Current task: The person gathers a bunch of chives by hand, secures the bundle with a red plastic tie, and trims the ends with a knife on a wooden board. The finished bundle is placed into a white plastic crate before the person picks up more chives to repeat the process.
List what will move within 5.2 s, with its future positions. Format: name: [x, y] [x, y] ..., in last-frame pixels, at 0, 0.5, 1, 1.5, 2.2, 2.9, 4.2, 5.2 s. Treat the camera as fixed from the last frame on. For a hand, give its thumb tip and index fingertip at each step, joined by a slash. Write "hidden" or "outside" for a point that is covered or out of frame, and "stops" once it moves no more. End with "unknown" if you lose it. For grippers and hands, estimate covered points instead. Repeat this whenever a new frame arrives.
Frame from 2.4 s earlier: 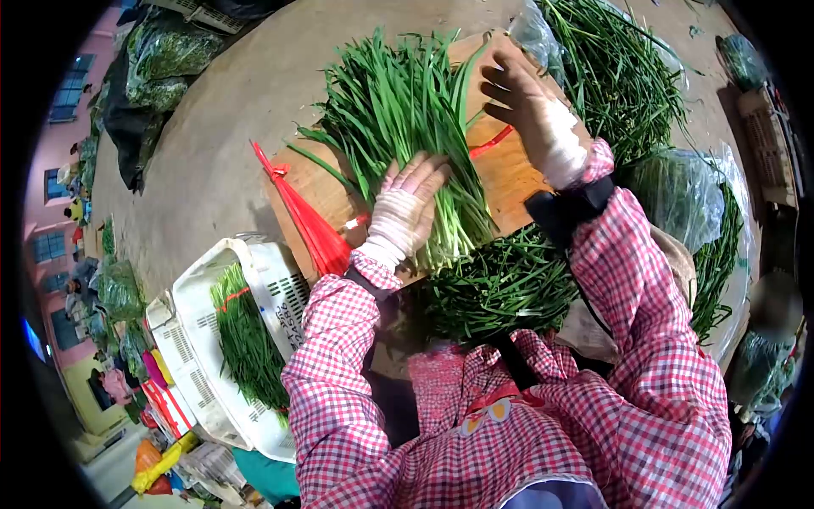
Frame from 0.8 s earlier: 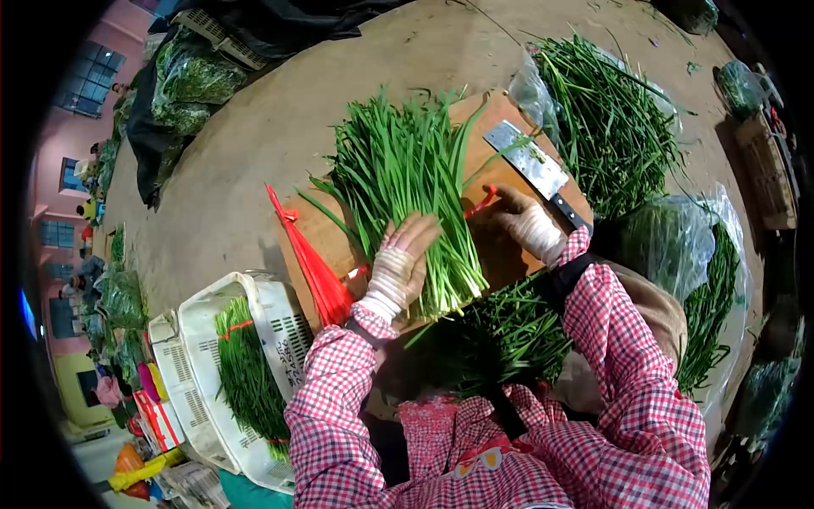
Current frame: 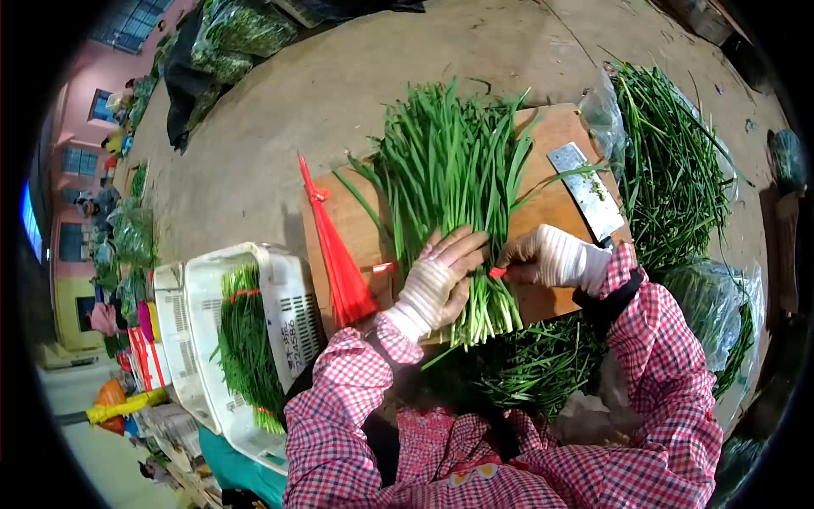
bunch of green chives: [455, 204] [444, 218] [442, 225] [448, 225] [438, 248] [446, 242] [455, 303] [505, 255]
red plastic tie: [495, 272] [485, 268] [495, 262] [498, 263] [465, 289] [427, 283] hidden [426, 270]
left hand: [460, 278]/[485, 255] [437, 302]/[449, 275] [390, 267]/[393, 263] [399, 259]/[401, 261] [383, 294]/[386, 296] [392, 273]/[385, 286] [390, 285]/[388, 280] [404, 255]/[399, 263]
right hand: [512, 276]/[503, 264] [500, 280]/[494, 269] [504, 276]/[500, 271] [509, 277]/[507, 270] [473, 312]/[472, 300] [443, 309]/[439, 298] [410, 372]/[401, 362] [420, 263]/[424, 258]

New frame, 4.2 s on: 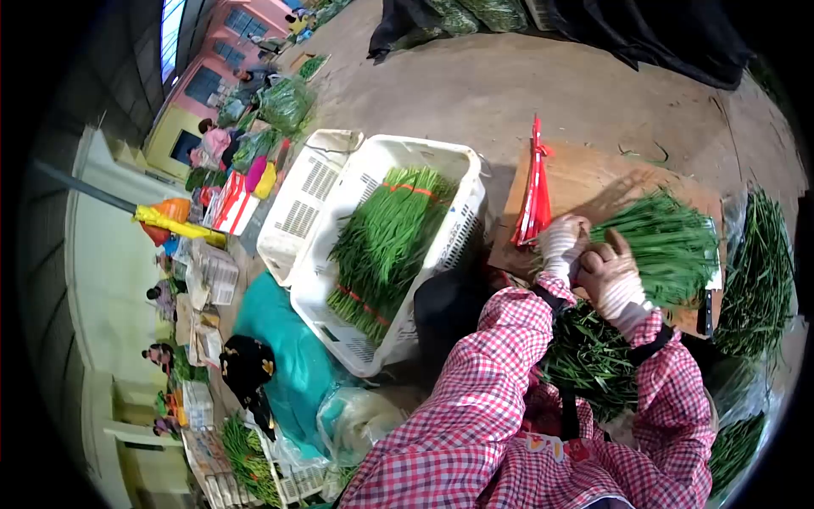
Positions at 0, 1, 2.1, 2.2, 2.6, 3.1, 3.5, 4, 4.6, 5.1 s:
bunch of green chives: [633, 249] [656, 252] [650, 246] [662, 266] [652, 244] [653, 231] [650, 226] [658, 233] [661, 241] [657, 260]
red plastic tie: hidden [602, 237] [606, 232] [617, 247] [601, 248] [599, 247] [605, 262] hidden hidden [603, 275]
left hand: [590, 223]/[582, 224] [594, 218]/[583, 224] [595, 231]/[592, 231] [610, 247]/[607, 247] [592, 232]/[591, 230] [587, 234]/[588, 230] [596, 243]/[594, 242] [612, 259]/[613, 251] [622, 256]/[619, 253] [606, 259]/[605, 251]
right hand: [580, 284]/[578, 273] [609, 225]/[611, 224] [607, 235]/[607, 232] [608, 237]/[607, 234] [601, 233]/[605, 229] [594, 229]/[596, 226] [597, 232]/[599, 227] [602, 242]/[596, 238] [577, 244]/[577, 241] [615, 290]/[612, 286]

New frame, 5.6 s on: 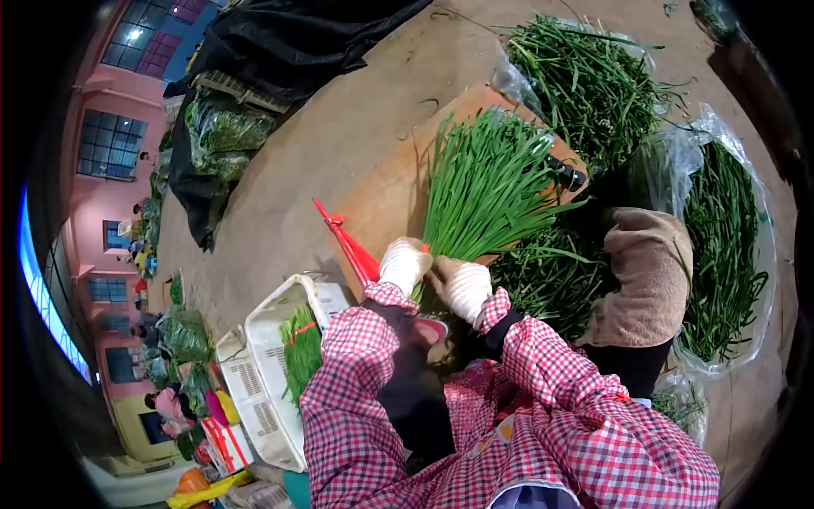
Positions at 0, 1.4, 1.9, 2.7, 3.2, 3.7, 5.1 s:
bunch of green chives: [471, 204] [455, 208] [459, 203] [451, 208] [349, 138] [332, 213] [395, 235]
red plastic tie: hidden [418, 257] [426, 262] [456, 290] [424, 213] hidden hidden
left hand: [424, 256]/[421, 257] [408, 248]/[407, 246] [410, 261]/[406, 256] [458, 291]/[423, 261] [412, 223]/[398, 205] [425, 227]/[427, 212] [477, 242]/[453, 187]
right hand: [429, 275]/[438, 267] [424, 260]/[418, 252] [414, 249]/[421, 238] [463, 273]/[477, 240] [416, 196]/[405, 140] [413, 211]/[396, 176] [540, 208]/[539, 185]

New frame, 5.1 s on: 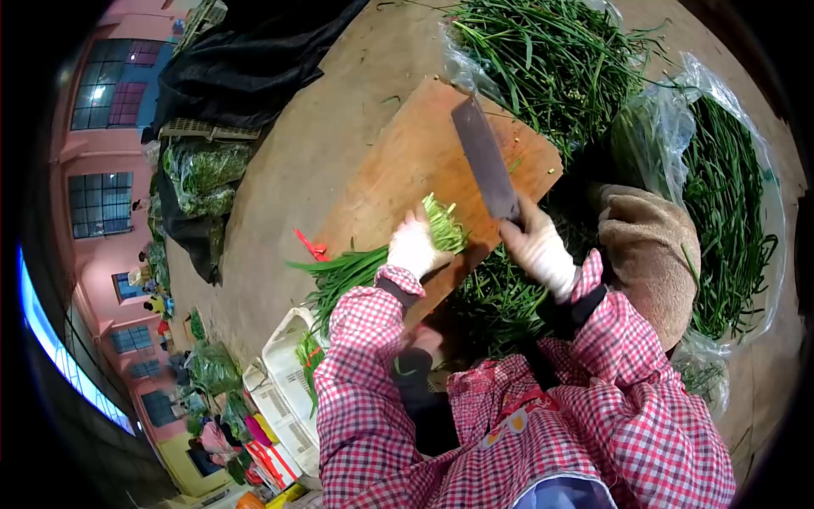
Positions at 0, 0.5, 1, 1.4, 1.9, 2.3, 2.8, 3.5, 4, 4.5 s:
bunch of green chives: [366, 267] [373, 265] [374, 265] [375, 265] [374, 266] [345, 298] [308, 364] [282, 410] [402, 405] [383, 405]
red plastic tie: hidden hidden hidden hidden hidden hidden hidden [281, 445] [404, 447] [405, 446]
black-handled cleaver: [491, 172] [465, 240] [460, 242] [446, 214] [463, 228] [460, 165] [464, 172] [470, 182] stops
left hand: [451, 257]/[417, 203] [446, 251]/[422, 217] [447, 246]/[423, 214] [443, 247]/[418, 216] [452, 248]/[419, 214] [404, 292]/[359, 247] [295, 417]/[216, 404] [373, 480]/[359, 489] [378, 492]/[376, 489] [402, 443]/[383, 438]
right hand: [503, 223]/[500, 194] [495, 291]/[487, 258] [494, 292]/[485, 263] [469, 251]/[469, 238] [488, 263]/[487, 252] [491, 198]/[486, 175] [425, 379]/[387, 326] [284, 439]/[257, 446] [387, 431]/[391, 437] [357, 435]/[348, 437]

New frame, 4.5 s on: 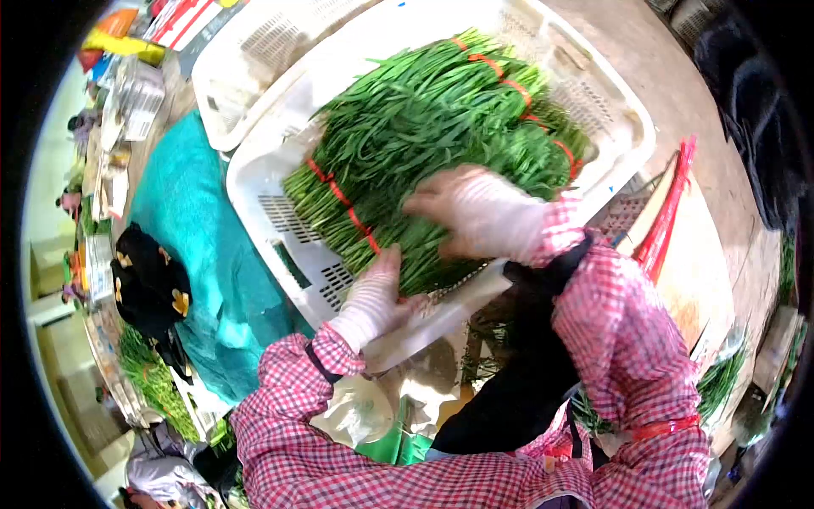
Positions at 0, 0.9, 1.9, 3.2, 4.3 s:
bunch of green chives: [464, 235] [441, 210] [467, 181] stops
red plastic tie: hidden hidden hidden [696, 388] [681, 339]
left hand: [415, 301]/[394, 247] [426, 272]/[400, 226] [656, 256]/[664, 245] [724, 360]/[707, 347] [691, 315]/[673, 310]
right hand: [445, 244]/[417, 207] [652, 309]/[667, 302] [658, 321]/[650, 319] [673, 456]/[670, 451] [671, 394]/[681, 386]

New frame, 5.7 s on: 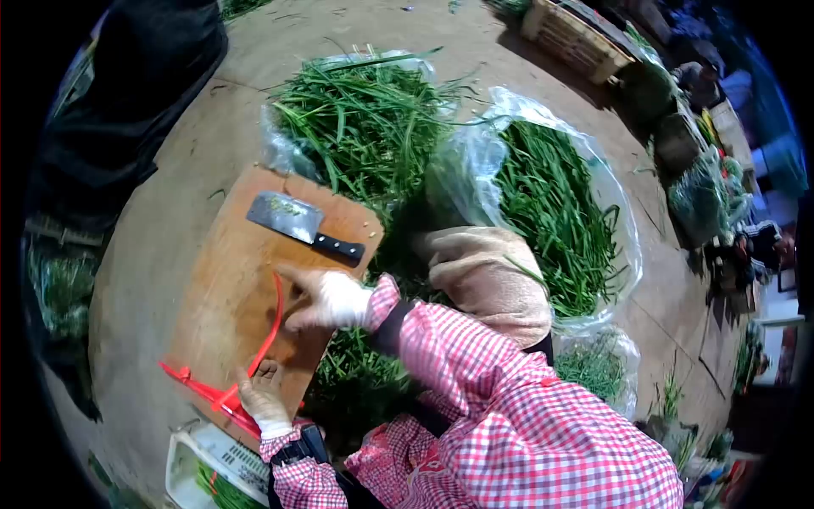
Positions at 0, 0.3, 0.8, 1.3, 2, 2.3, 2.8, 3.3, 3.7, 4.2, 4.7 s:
red plastic tie: [270, 337] [256, 348] [238, 291] [251, 299] stops
bunch of green chives: hidden hidden [555, 272] [555, 272] [547, 273] [539, 276] [577, 266] [587, 270] [582, 274] [569, 281] [646, 241]
left hand: [234, 367]/[255, 360] [236, 354]/[250, 349] [214, 331]/[241, 337] [520, 243]/[515, 255] [584, 314]/[574, 308] [582, 314]/[573, 312] [592, 321]/[587, 326] [579, 304]/[581, 299] [573, 281]/[577, 284] [562, 304]/[568, 308] [650, 339]/[617, 305]
right hand: [295, 319]/[286, 269] [273, 322]/[265, 300] [592, 293]/[600, 254] [571, 307]/[586, 273] [569, 309]/[568, 284] [565, 317]/[567, 287] [598, 289]/[593, 271] [605, 293]/[600, 288] [594, 287]/[589, 297] [573, 315]/[557, 308] [638, 338]/[630, 324]

